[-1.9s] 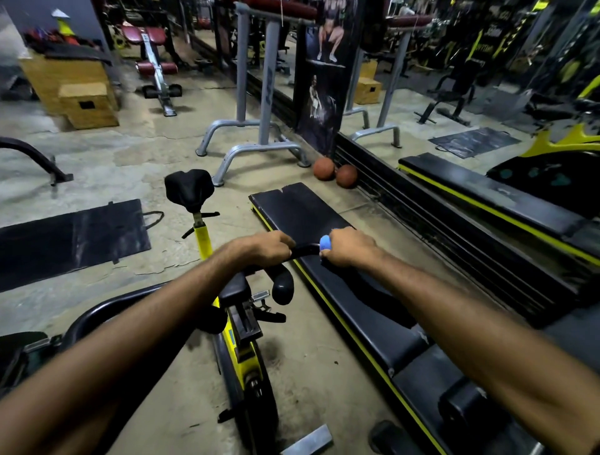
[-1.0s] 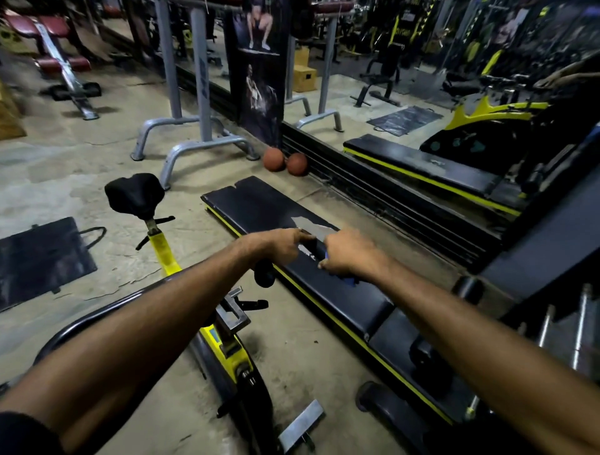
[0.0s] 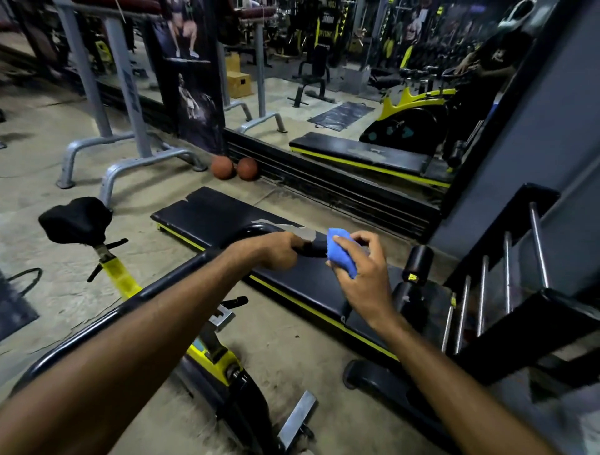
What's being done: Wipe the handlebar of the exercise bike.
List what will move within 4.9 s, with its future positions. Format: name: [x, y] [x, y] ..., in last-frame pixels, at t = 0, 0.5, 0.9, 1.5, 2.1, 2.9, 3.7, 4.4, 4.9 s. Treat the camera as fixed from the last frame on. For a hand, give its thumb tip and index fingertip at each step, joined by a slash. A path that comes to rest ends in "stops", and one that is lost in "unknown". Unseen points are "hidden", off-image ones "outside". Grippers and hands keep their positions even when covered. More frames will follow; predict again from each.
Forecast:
blue cleaning cloth: [340, 250] [350, 258] [337, 270] [236, 282] [208, 281] [251, 255] [250, 244] [268, 251] [297, 263]
left hand: [285, 259]/[309, 254] [288, 259]/[315, 243] [275, 238]/[286, 230] [177, 289]/[179, 286] [175, 298]/[185, 304] [191, 288]/[189, 283] [196, 272]/[223, 254] [227, 243]/[242, 241] [235, 247]/[247, 247]
right hand: [332, 263]/[337, 240] [341, 267]/[347, 246] [332, 256]/[332, 256] [238, 271]/[232, 273] [220, 276]/[208, 275] [246, 248]/[247, 247] [252, 237]/[249, 240] [272, 253]/[267, 243] [302, 271]/[300, 253]

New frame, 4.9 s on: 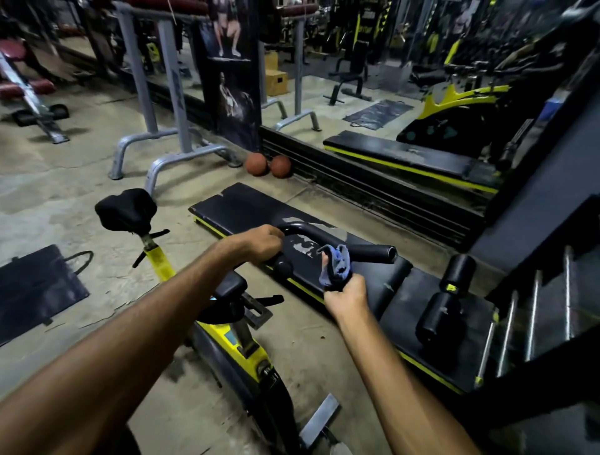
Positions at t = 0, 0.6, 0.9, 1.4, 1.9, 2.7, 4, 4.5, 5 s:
blue cleaning cloth: [335, 265] [389, 269] [384, 276] [335, 286] [272, 264] [308, 290] [277, 300] [219, 355] [190, 323]
left hand: [274, 246]/[286, 246] [297, 250]/[293, 263] [294, 249]/[290, 267] [280, 247]/[286, 259] [213, 285]/[213, 287] [206, 296]/[215, 300] [200, 287]/[212, 297] [151, 354]/[152, 336] [110, 385]/[121, 342]
right hand: [339, 274]/[338, 256] [398, 269]/[402, 251] [393, 290]/[388, 267] [341, 286]/[337, 265] [277, 268]/[265, 263] [313, 279]/[286, 281] [279, 303]/[266, 300] [232, 341]/[212, 340] [210, 325]/[191, 319]

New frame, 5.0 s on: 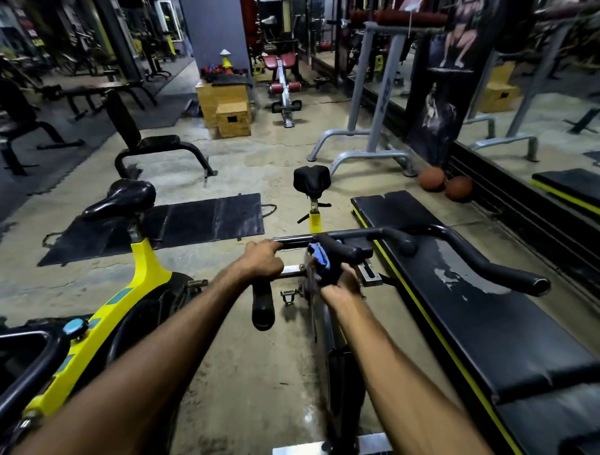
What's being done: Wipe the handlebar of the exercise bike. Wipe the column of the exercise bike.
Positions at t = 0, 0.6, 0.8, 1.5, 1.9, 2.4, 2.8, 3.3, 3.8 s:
blue cleaning cloth: [322, 260] [346, 293] [320, 285] [277, 258] [278, 280] [288, 343] [375, 392] [384, 424] [372, 441]
left hand: [270, 262]/[282, 246] [265, 263]/[275, 252] [263, 264]/[275, 253] [256, 275]/[267, 259] [253, 289]/[257, 272] [242, 333]/[254, 304] [298, 385]/[308, 373] [348, 416]/[354, 417] [367, 434]/[367, 425]
right hand: [334, 269]/[324, 257] [343, 287]/[335, 271] [322, 286]/[321, 274] [264, 274]/[266, 256] [270, 309]/[268, 271] [291, 345]/[281, 315] [382, 391]/[369, 368] [393, 418]/[386, 412] [379, 425]/[366, 429]

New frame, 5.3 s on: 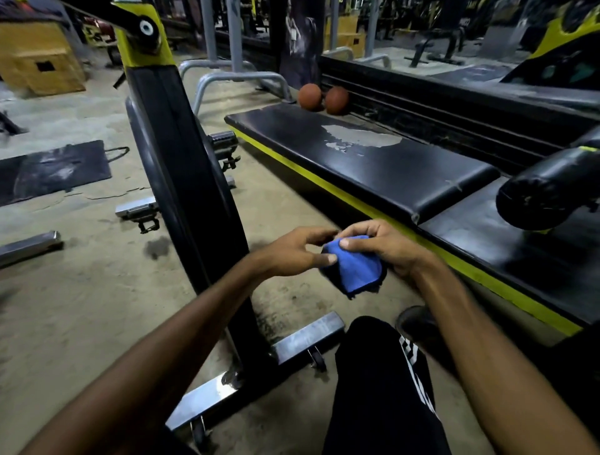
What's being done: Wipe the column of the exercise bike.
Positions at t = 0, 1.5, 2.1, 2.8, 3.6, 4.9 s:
blue cleaning cloth: [355, 265] [283, 161] outside outside hidden outside
left hand: [329, 261]/[334, 242] [280, 137]/[278, 138] outside outside outside outside
right hand: [340, 246]/[338, 245] [286, 169]/[296, 135] outside outside outside outside

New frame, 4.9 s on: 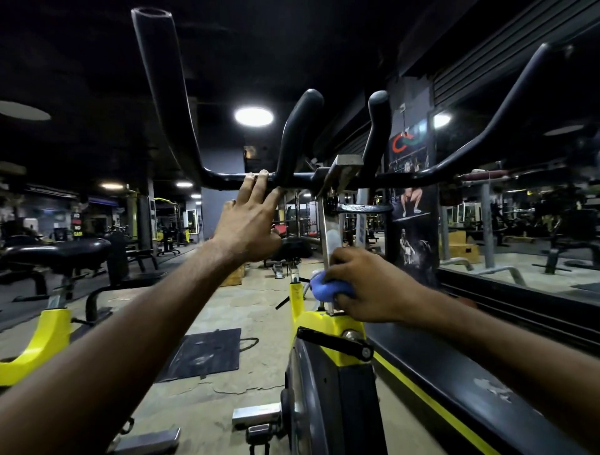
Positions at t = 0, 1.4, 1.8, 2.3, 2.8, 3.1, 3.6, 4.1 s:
blue cleaning cloth: [329, 287] [331, 192] [348, 191] [344, 157] [366, 173] [349, 205] [358, 199] [371, 197]
left hand: [273, 231]/[280, 178] [285, 236]/[298, 178] [285, 235]/[299, 178] [285, 237]/[300, 180] [290, 238]/[303, 182] [313, 237]/[307, 183] [335, 257]/[322, 221] [335, 259]/[323, 223]
right hand: [336, 291]/[324, 280] [347, 201]/[336, 188] [357, 200]/[352, 184] [360, 166]/[344, 144] [371, 197]/[361, 162] [369, 229]/[346, 199] [373, 221]/[359, 194] [384, 213]/[373, 190]

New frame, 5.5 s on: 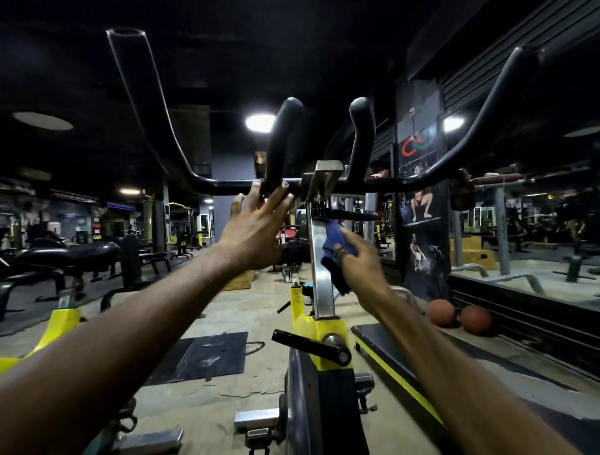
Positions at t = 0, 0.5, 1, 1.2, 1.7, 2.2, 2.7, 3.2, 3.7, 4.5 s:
blue cleaning cloth: [337, 253] [350, 236] [321, 268] [327, 274] [332, 288] [333, 258] [334, 243] [328, 258] [322, 239] [348, 311]
left hand: [278, 244]/[293, 188] [250, 243]/[260, 187] [258, 245]/[262, 194] [263, 251]/[267, 201] [288, 349]/[312, 317] [302, 344]/[314, 312] [295, 338]/[312, 318] [295, 340]/[314, 320] [293, 349]/[312, 317] [300, 359]/[310, 353]
right hand: [336, 248]/[332, 229] [308, 246]/[298, 226] [335, 273]/[319, 256] [334, 286]/[320, 264] [340, 297]/[324, 274] [336, 249]/[333, 233] [338, 235]/[323, 227] [330, 258]/[329, 252] [301, 272]/[306, 258] [352, 312]/[338, 292]

